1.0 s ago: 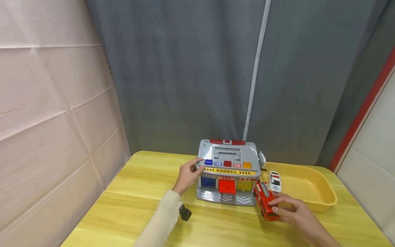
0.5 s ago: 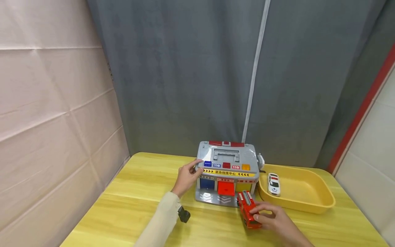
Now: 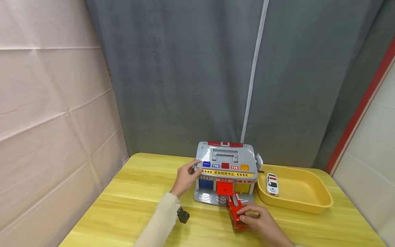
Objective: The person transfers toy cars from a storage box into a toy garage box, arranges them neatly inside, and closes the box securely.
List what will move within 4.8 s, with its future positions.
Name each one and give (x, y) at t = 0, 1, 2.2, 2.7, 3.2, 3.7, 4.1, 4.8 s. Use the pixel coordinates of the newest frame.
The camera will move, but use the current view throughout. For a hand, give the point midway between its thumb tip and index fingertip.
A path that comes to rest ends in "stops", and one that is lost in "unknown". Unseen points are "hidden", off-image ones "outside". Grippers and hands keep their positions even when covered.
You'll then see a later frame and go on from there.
red toy fire truck: (236, 211) (225, 204) (224, 200) (223, 198) (223, 198) hidden hidden hidden
right hand: (238, 217) (226, 203) (231, 203) (227, 204) (226, 205) (221, 211) (225, 209) (222, 205)

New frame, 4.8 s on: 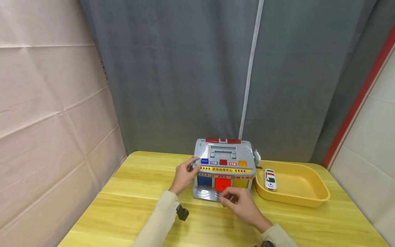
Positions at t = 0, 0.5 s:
right hand: (220, 202) (223, 179)

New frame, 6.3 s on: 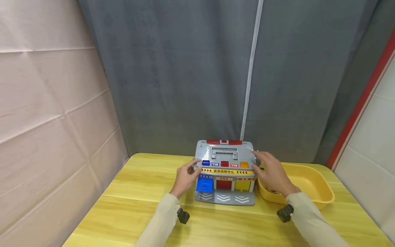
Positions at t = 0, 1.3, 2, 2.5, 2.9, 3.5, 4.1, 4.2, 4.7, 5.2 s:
white toy police car: hidden (270, 181) (270, 181) (274, 182) (273, 181) (278, 175) (276, 185) (276, 185) (267, 198) (247, 203)

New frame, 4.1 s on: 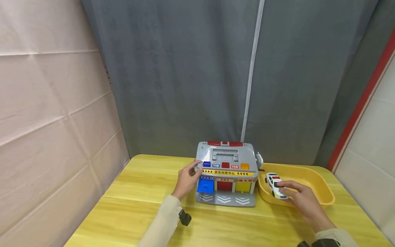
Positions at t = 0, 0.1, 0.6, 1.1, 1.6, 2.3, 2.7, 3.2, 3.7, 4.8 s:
white toy police car: (276, 186) (277, 186) (267, 199) (248, 204) (234, 207) (214, 202) (208, 200) hidden hidden hidden
right hand: (278, 188) (278, 189) (272, 205) (252, 212) (236, 214) (214, 207) (209, 199) (205, 198) (212, 195) (210, 176)

